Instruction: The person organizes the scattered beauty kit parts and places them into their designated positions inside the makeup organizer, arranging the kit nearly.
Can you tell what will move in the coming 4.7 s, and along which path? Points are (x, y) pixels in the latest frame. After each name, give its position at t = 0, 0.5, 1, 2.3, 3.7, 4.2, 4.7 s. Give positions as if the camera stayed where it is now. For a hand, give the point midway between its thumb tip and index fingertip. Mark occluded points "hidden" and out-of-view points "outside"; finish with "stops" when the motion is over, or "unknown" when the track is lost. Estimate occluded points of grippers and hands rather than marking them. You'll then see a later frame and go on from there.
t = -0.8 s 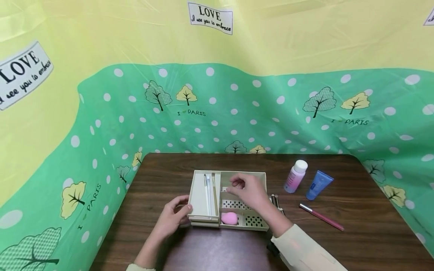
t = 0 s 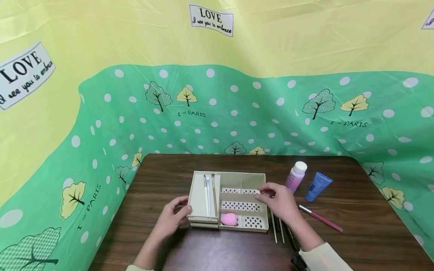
black makeup brush: (291, 236) (291, 236) (291, 236) (288, 221) (244, 191) (224, 189) (213, 193)
right hand: (264, 194) (279, 200) (287, 212) (292, 209) (250, 178) (231, 177) (222, 179)

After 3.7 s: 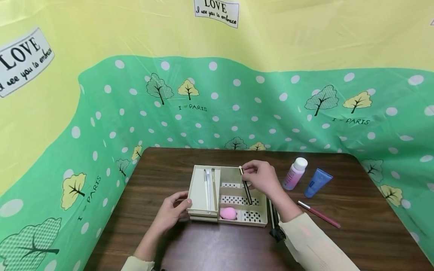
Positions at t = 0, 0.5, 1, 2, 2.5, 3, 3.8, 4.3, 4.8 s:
black makeup brush: (245, 186) (226, 184) (214, 188) stops
right hand: (250, 173) (232, 172) (222, 174) (217, 182) (228, 182) (248, 187) (274, 193) (284, 203) (286, 206)

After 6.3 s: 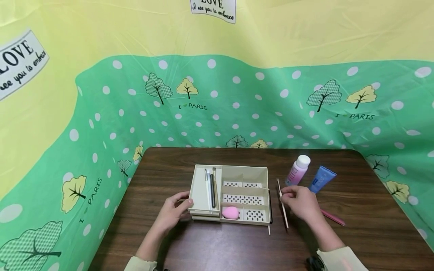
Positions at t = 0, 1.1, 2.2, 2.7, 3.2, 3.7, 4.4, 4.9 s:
beige makeup brush with brown bristles: (283, 204) (257, 189) (219, 186) (209, 186) (205, 186) stops
right hand: (290, 196) (265, 181) (227, 178) (216, 178) (212, 178) (212, 181) (213, 184) (217, 188)

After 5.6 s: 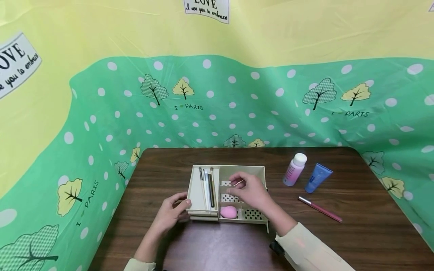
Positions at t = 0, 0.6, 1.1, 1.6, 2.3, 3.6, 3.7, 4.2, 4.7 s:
black makeup brush: (263, 200) (263, 200) (263, 200) (263, 200) (267, 203) (270, 207) (270, 207) (270, 201) (270, 193)
right hand: (234, 188) (256, 183) (271, 182) (276, 187) (276, 197) (279, 199) (279, 199) (281, 194) (281, 184)

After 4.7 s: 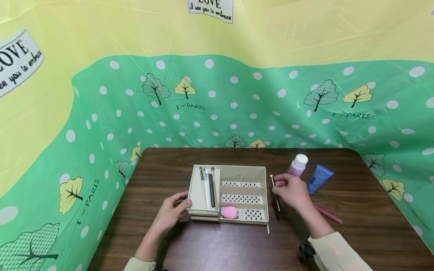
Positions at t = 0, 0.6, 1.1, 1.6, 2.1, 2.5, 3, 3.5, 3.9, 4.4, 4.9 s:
black makeup brush: (275, 193) (272, 188) (255, 186) (234, 185) (218, 186) (209, 188) (203, 188) (203, 190) stops
right hand: (282, 185) (276, 179) (260, 177) (240, 176) (224, 176) (216, 179) (208, 182) (203, 186) (202, 187) (204, 188) (213, 188)

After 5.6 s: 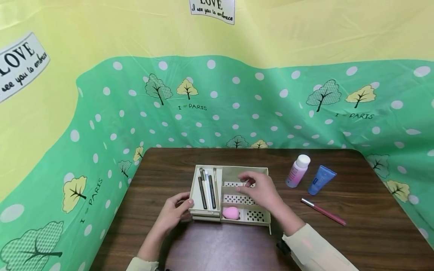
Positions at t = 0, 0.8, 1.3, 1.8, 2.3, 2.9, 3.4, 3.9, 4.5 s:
slim cream makeup brush: (270, 228) (270, 228) (270, 228) (270, 228) (272, 218) (277, 216) (279, 207) (271, 200) (249, 194)
right hand: (244, 185) (277, 186) (278, 196) (277, 201) (278, 203) (280, 203) (284, 194) (277, 186) (253, 179)

